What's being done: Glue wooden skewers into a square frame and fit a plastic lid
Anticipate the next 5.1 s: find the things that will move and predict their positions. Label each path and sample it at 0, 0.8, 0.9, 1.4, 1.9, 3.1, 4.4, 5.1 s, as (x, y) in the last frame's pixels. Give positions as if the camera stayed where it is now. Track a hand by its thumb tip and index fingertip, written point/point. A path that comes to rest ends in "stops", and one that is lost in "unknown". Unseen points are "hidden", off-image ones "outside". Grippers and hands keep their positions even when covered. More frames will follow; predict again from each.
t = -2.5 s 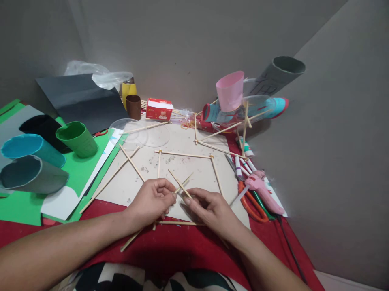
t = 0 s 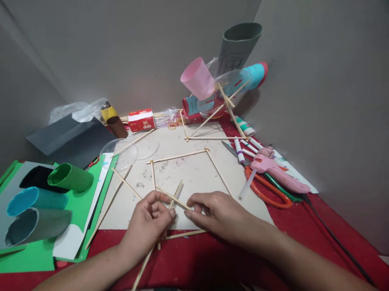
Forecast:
wooden skewer: (202, 217) (206, 217) (207, 218) (208, 220) (208, 220) (206, 221) (204, 223) (205, 225)
left hand: (176, 208)/(169, 204) (183, 211)/(167, 211) (183, 210)/(167, 211) (181, 216)/(168, 212) (178, 211)/(170, 210) (177, 223)/(172, 207) (174, 225)/(174, 212) (173, 225)/(174, 212)
right hand: (189, 211)/(193, 218) (192, 210)/(202, 220) (193, 212)/(203, 219) (192, 204)/(198, 212) (192, 204)/(192, 204) (190, 209)/(190, 205) (188, 209)/(178, 202) (188, 213)/(197, 216)

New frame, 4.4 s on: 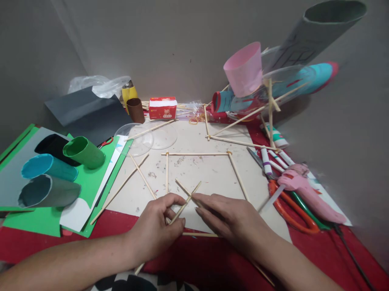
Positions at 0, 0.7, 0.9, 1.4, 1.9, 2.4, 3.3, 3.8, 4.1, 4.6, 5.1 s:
right hand: (202, 209)/(190, 198) (201, 212)/(210, 217) (200, 211)/(214, 220) (200, 211)/(210, 220) (200, 210)/(212, 221) (200, 208)/(213, 221) (198, 209)/(207, 212) (196, 209)/(207, 216) (195, 204)/(204, 213) (197, 204)/(203, 214) (196, 203)/(200, 213)

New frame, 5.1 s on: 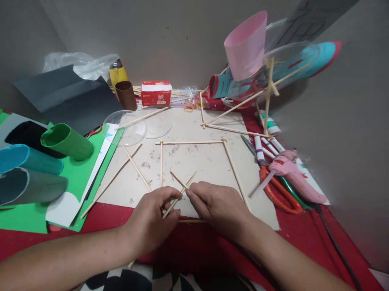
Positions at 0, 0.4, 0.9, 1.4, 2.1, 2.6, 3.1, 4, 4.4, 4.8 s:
wooden skewer: (163, 217) (163, 217) (164, 216) (157, 205) (159, 202) (156, 194) (160, 190) (157, 191) (166, 194) (168, 219)
wooden skewer: (213, 217) (214, 218) (211, 217) (202, 198) (203, 196) (207, 188) (208, 187) (205, 187) (214, 190) (213, 210)
left hand: (176, 210)/(182, 202) (176, 210)/(182, 201) (176, 209)/(179, 199) (171, 196)/(170, 186) (176, 201)/(173, 184) (175, 195)/(173, 184) (173, 193)/(174, 191) (167, 190)/(172, 191) (172, 195)/(176, 193) (191, 205)/(185, 193)
right hand: (190, 192)/(194, 201) (190, 192)/(195, 201) (193, 198)/(208, 207) (197, 204)/(215, 213) (198, 197)/(213, 210) (201, 192)/(219, 206) (204, 190)/(221, 205) (200, 188)/(216, 201) (199, 183)/(211, 199) (193, 193)/(196, 209)

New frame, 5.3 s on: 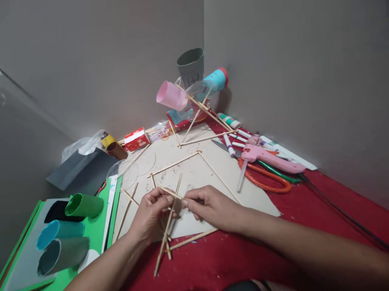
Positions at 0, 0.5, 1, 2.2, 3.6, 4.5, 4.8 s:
wooden skewer: (204, 211) (206, 210) (209, 212) (216, 220) (214, 224) (212, 219) (211, 218)
left hand: (175, 197)/(174, 196) (178, 194)/(177, 194) (179, 195)/(178, 194) (180, 193)/(178, 199) (188, 203)/(185, 208) (180, 195)/(185, 212) (172, 189)/(181, 205)
right hand: (184, 203)/(193, 218) (185, 202)/(193, 217) (186, 202)/(191, 216) (184, 187)/(192, 200) (187, 185)/(196, 198) (187, 181)/(191, 191) (188, 179)/(191, 190)

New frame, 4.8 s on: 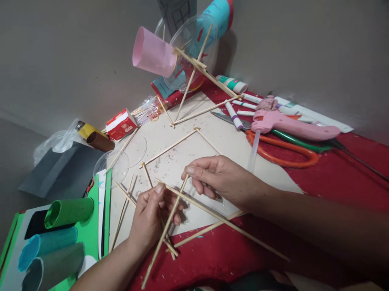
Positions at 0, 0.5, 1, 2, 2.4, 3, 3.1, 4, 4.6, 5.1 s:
wooden skewer: (167, 227) (166, 220) (168, 221) (169, 224) (169, 226) (167, 231) (166, 231) (150, 234) (152, 233) (154, 217)
wooden skewer: (218, 216) (216, 212) (217, 212) (218, 228) (217, 231) (218, 233) (216, 231) (202, 223) (199, 214) (199, 207)
left hand: (164, 185)/(178, 201) (164, 184)/(164, 199) (167, 187)/(176, 202) (180, 196)/(178, 221) (183, 199)/(180, 225) (181, 201)/(181, 224) (179, 200)/(179, 223) (161, 190)/(167, 209) (162, 188)/(168, 212) (158, 187)/(167, 184)
right hand: (183, 170)/(188, 183) (183, 165)/(187, 176) (184, 168)/(187, 179) (181, 180)/(193, 197) (181, 183)/(193, 200) (179, 183)/(194, 204) (179, 184)/(195, 204) (174, 214)/(194, 222) (174, 213)/(195, 219) (173, 202)/(192, 212)

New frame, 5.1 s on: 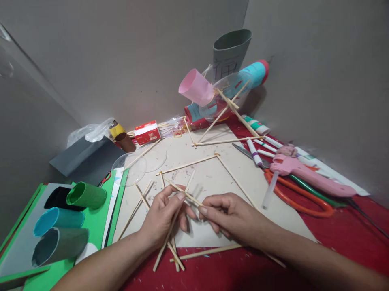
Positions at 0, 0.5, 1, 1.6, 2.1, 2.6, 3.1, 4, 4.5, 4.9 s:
wooden skewer: (174, 218) (179, 197) (179, 200) (183, 203) (184, 202) (186, 209) (120, 183) (153, 198) (166, 192) (174, 176)
wooden skewer: (219, 220) (231, 199) (228, 194) (224, 193) (219, 207) (219, 214) (167, 172) (192, 191) (204, 193) (212, 185)
left hand: (186, 192)/(189, 193) (189, 196)/(187, 196) (191, 200)/(194, 208) (195, 206)/(197, 213) (193, 202)/(192, 196) (202, 191)/(202, 203) (119, 148)/(129, 154) (165, 162)/(168, 173) (182, 165)/(185, 174) (189, 175)/(185, 166)
right hand: (196, 209)/(210, 224) (208, 188)/(214, 200) (209, 184)/(214, 198) (207, 188)/(215, 202) (204, 202)/(209, 218) (209, 211)/(216, 233) (231, 192)/(215, 203) (205, 212)/(206, 219) (207, 200)/(219, 217) (213, 189)/(218, 202)

